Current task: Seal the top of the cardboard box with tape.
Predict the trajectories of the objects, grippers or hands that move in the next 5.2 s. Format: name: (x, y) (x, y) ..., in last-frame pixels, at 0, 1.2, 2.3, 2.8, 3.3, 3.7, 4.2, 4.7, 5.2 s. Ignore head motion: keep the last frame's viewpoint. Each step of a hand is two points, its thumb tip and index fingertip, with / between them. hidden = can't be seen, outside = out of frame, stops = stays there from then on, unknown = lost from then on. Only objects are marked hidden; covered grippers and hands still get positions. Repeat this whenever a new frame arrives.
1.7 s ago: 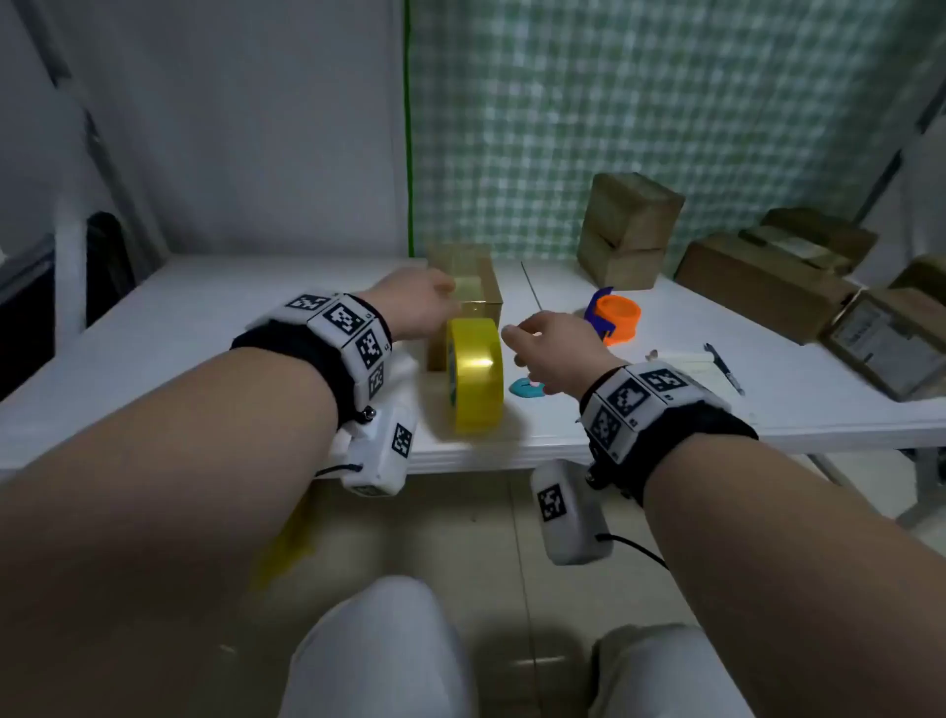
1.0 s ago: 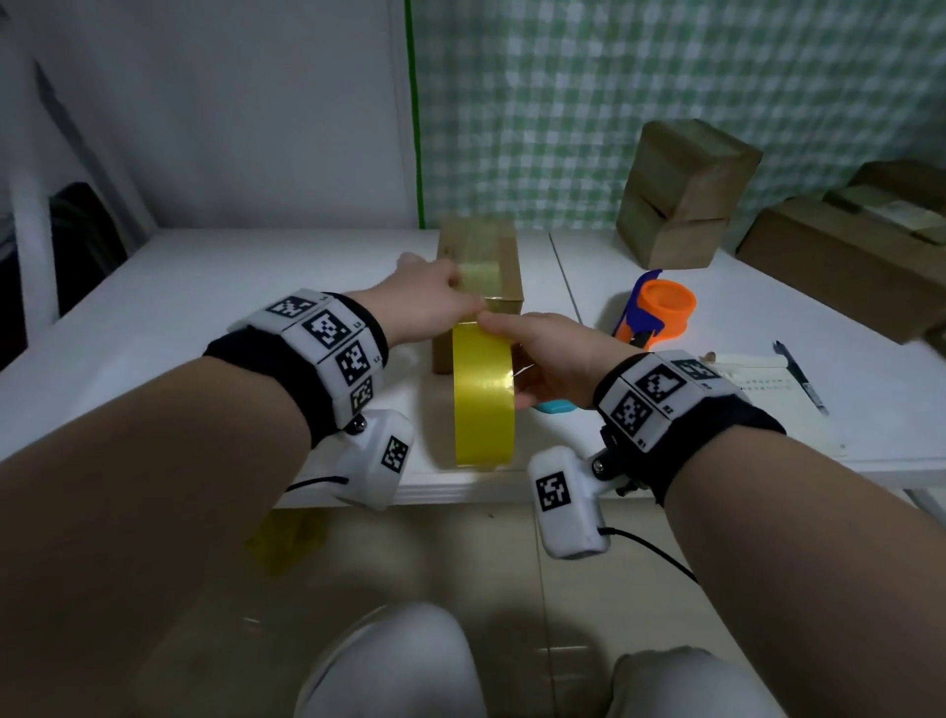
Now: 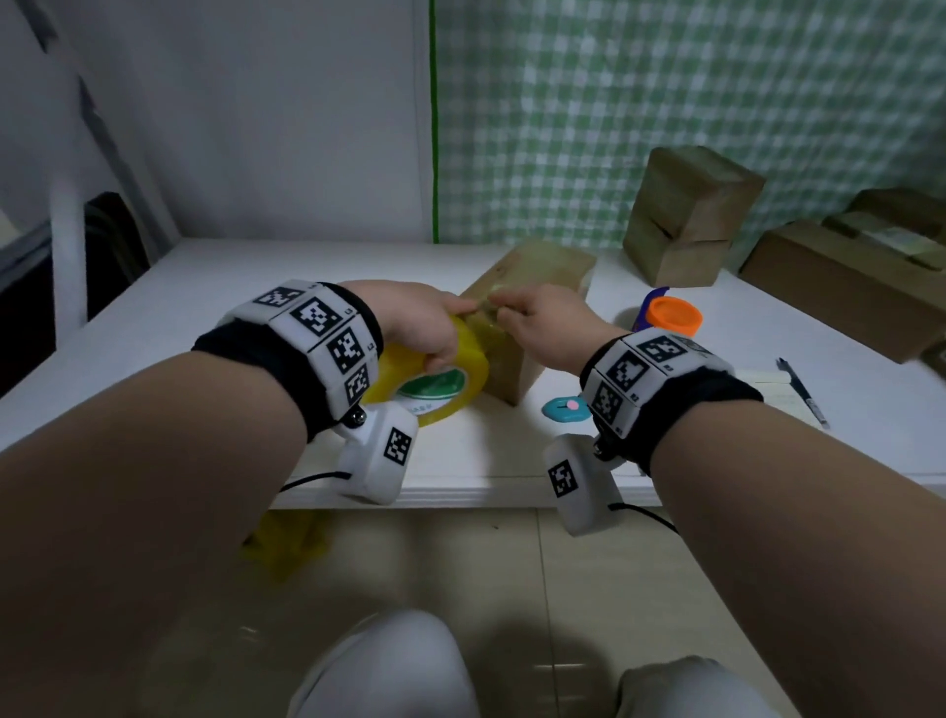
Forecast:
small taped cardboard box: (529, 303) (522, 320) (508, 317) stops
yellow tape roll: (430, 378) (436, 399) (435, 397) (424, 392) stops
small teal round cutter: (566, 409) (566, 409) (539, 392) (492, 295) (480, 309) (475, 313) (472, 314) (469, 318) (483, 320)
left hand: (431, 363)/(479, 300) (466, 356)/(468, 296) (466, 361)/(464, 304) (460, 320)/(449, 332) (453, 326)/(452, 335) stops
right hand: (500, 308)/(487, 306) (484, 306)/(495, 290) (527, 394)/(525, 386) (488, 296)/(478, 290) (475, 313)/(479, 314) (471, 313)/(474, 308) (470, 317)/(468, 300) (469, 318)/(460, 302) (474, 330)/(475, 321)

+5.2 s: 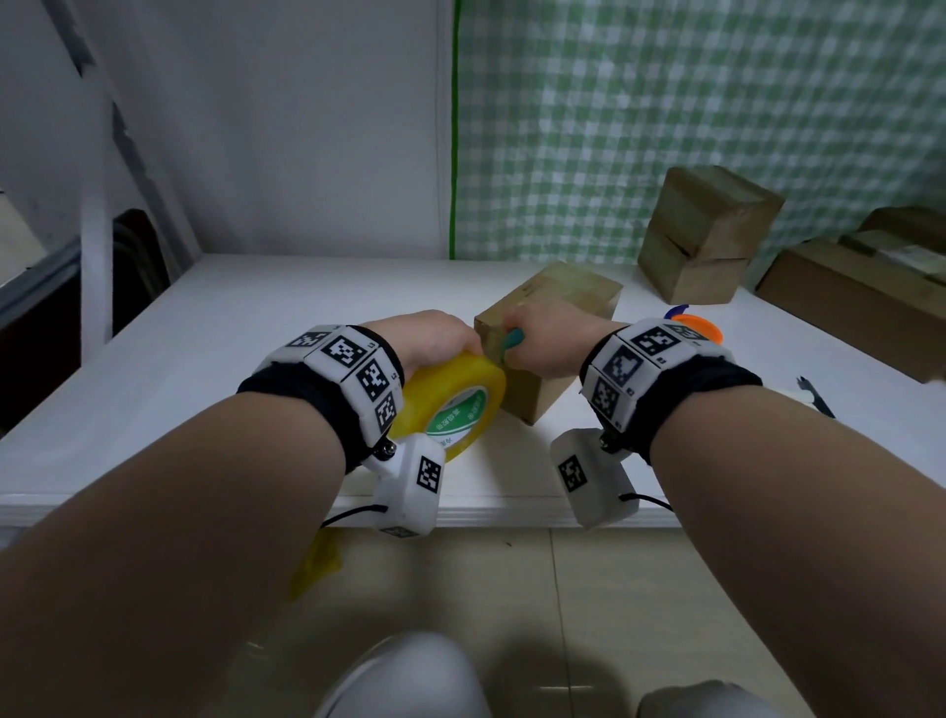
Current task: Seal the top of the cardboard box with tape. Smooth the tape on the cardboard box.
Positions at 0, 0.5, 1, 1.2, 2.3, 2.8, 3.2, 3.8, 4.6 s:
small taped cardboard box: (547, 338) (547, 338) (547, 338) (547, 338) (548, 375) stops
yellow tape roll: (451, 404) (444, 403) (391, 385) (374, 380) (409, 392) stops
small teal round cutter: (511, 340) (530, 344) (550, 407) (576, 420) (596, 439) stops
left hand: (489, 347)/(480, 355) (481, 362)/(473, 354) (419, 370)/(428, 368) (429, 380)/(431, 374) (542, 354)/(552, 319) (556, 381)/(550, 329) (568, 393)/(552, 330) (563, 406)/(554, 332) (536, 424)/(551, 330)
right hand: (503, 350)/(501, 341) (523, 355)/(536, 359) (557, 407)/(563, 417) (582, 419)/(593, 412) (562, 333)/(551, 319) (565, 335)/(552, 323) (570, 335)/(555, 321) (549, 361)/(557, 330) (549, 403)/(558, 335)

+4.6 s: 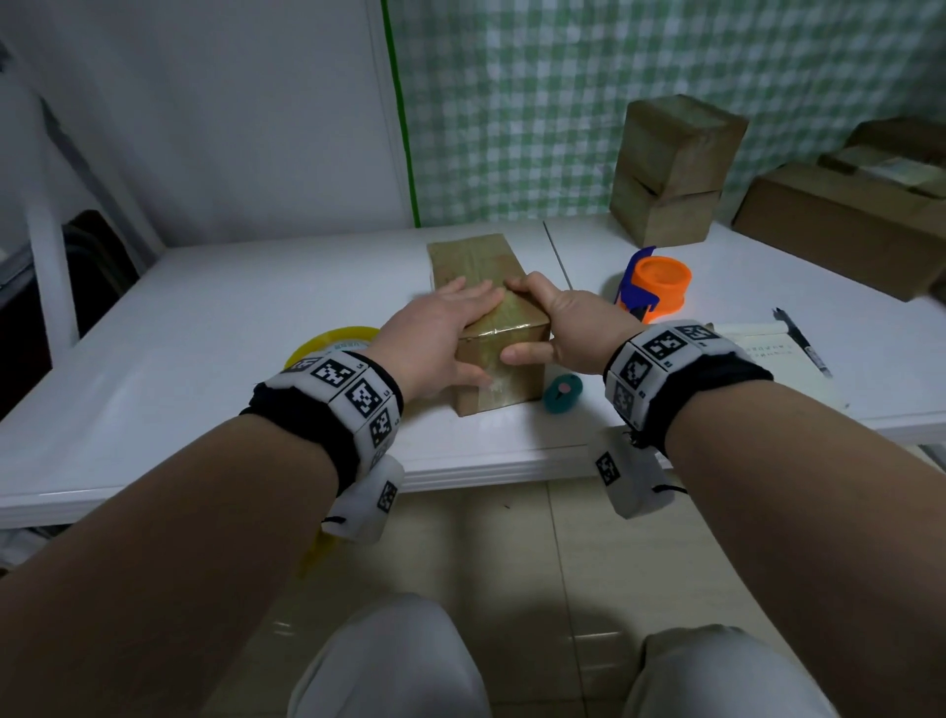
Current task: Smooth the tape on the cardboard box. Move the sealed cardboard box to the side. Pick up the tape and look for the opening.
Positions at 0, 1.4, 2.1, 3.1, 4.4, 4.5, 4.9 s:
small taped cardboard box: (489, 324) (491, 260) (544, 220) stops
yellow tape roll: (334, 352) (334, 352) (334, 352) (381, 336) (448, 385) stops
left hand: (492, 380)/(500, 283) (425, 259)/(433, 250) (472, 255)/(478, 247) (402, 325)/(368, 257) (446, 306)/(450, 302) stops
right hand: (502, 357)/(510, 288) (469, 265)/(511, 229) (530, 214)/(566, 204) (467, 293)/(477, 290) (467, 303)/(466, 307) (466, 302)/(466, 310) (467, 293)/(469, 298)

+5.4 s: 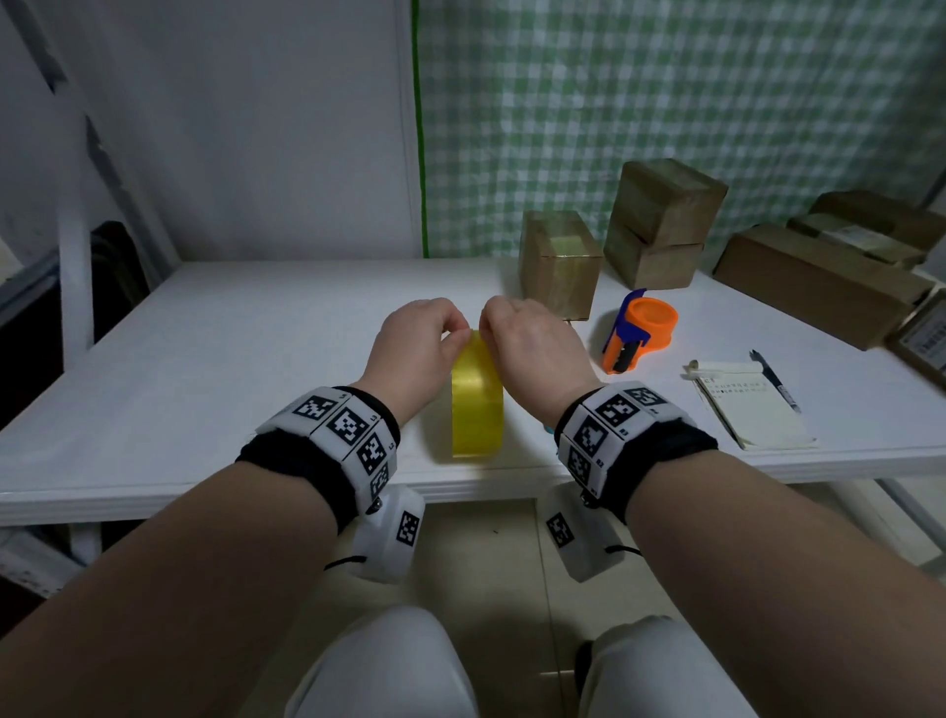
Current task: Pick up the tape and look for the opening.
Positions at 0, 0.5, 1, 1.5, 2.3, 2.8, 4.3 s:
yellow tape roll: (476, 397) (478, 391) (475, 389) (474, 394) (469, 396) (470, 395) (466, 363)
left hand: (462, 324)/(462, 328) (468, 312)/(459, 312) (454, 317)/(458, 305) (454, 334)/(468, 329) (474, 333)/(479, 327) (474, 329)/(474, 334) (462, 310)/(464, 340)
right hand: (498, 324)/(490, 326) (507, 318)/(493, 314) (498, 321)/(493, 302) (495, 333)/(481, 326) (488, 330)/(484, 334) (483, 328)/(480, 331) (539, 356)/(533, 365)

